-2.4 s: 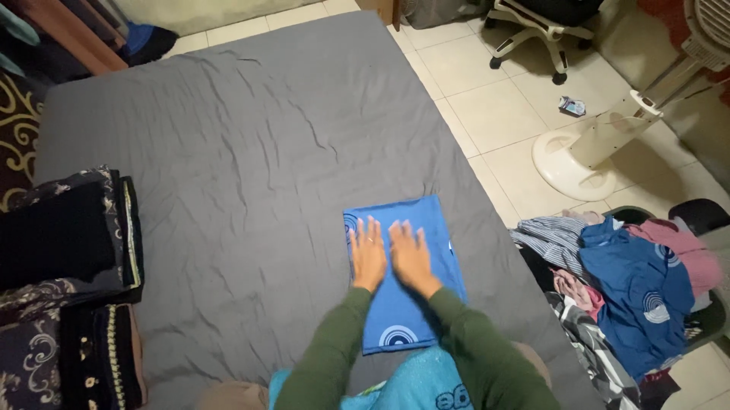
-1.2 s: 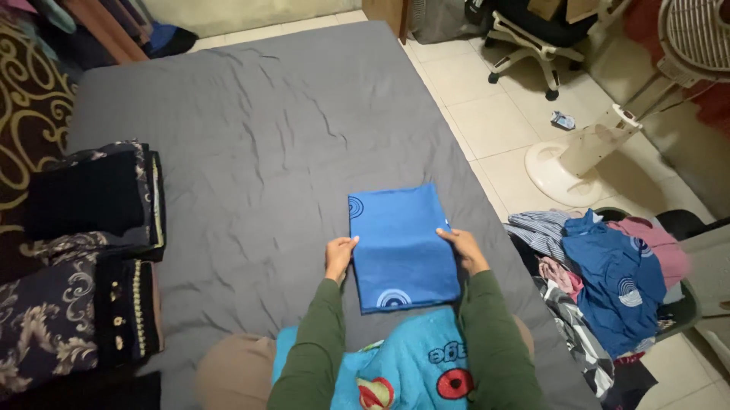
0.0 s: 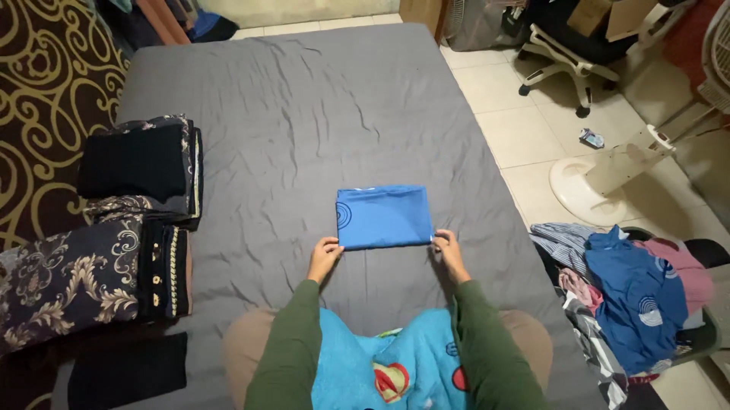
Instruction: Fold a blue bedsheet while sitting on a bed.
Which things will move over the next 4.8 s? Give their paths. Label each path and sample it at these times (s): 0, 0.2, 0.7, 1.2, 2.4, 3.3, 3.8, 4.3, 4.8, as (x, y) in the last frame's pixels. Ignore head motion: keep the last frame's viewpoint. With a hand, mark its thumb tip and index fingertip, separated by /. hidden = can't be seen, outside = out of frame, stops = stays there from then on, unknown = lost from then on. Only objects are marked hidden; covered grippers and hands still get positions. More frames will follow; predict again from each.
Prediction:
blue bedsheet with circle pattern: (383, 218) (382, 222) (383, 241) (384, 239) (388, 245) (387, 242) (386, 239) (380, 243) (383, 248)
left hand: (343, 247)/(340, 238) (341, 246)/(337, 241) (345, 249)/(342, 257) (343, 227)/(339, 228) (347, 252)/(340, 261) (388, 248)/(384, 228) (382, 226)/(372, 206) (350, 232)/(335, 217) (344, 239)/(335, 247)
right hand: (432, 235)/(434, 230) (429, 238)/(435, 228) (418, 240)/(423, 249) (422, 220)/(424, 220) (432, 239)/(436, 246) (389, 247)/(389, 225) (390, 222)/(392, 202) (409, 228)/(418, 209) (411, 240)/(416, 238)

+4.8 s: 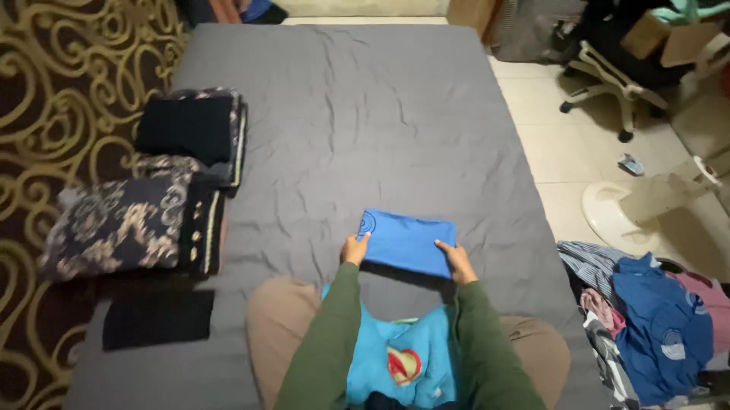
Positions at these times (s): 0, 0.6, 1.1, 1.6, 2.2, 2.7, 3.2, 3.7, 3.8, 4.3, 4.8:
blue bedsheet with circle pattern: (407, 243) (268, 275) (136, 338) (119, 306) (147, 296) (142, 300) (139, 304) (152, 305) (154, 306) (149, 310) (128, 329)
left hand: (371, 229)/(360, 236) (225, 273)/(231, 268) (90, 344)/(96, 339) (88, 313)/(89, 308) (114, 301)/(99, 301) (117, 299)/(102, 289) (111, 300)/(116, 297) (124, 296)/(104, 295) (128, 296)/(100, 294) (131, 314)/(124, 308) (103, 333)/(108, 320)
right hand: (436, 239)/(441, 238) (323, 250)/(322, 245) (201, 314)/(204, 300) (190, 291)/(195, 269) (214, 285)/(223, 272) (207, 286)/(211, 289) (201, 290)/(201, 290) (212, 292)/(216, 286) (213, 292)/(217, 286) (205, 296)/(212, 292) (194, 310)/(202, 301)

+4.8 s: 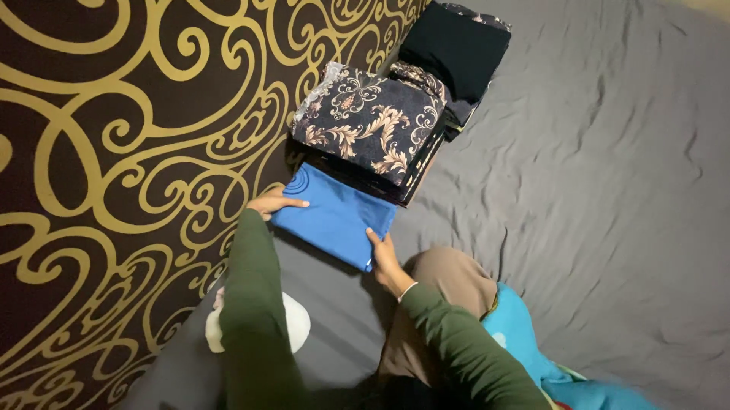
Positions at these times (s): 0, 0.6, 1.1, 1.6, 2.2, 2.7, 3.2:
left hand: (308, 205)/(309, 195) (301, 204)/(296, 195) (299, 189)/(293, 186) (294, 195)/(287, 193) (336, 209)/(334, 186) (317, 204)/(307, 183) (403, 197)/(402, 171)
right hand: (368, 230)/(372, 224) (371, 234)/(377, 234) (377, 230)/(380, 230) (375, 229)/(375, 229) (348, 240)/(348, 213) (341, 237)/(364, 207) (432, 217)/(458, 191)

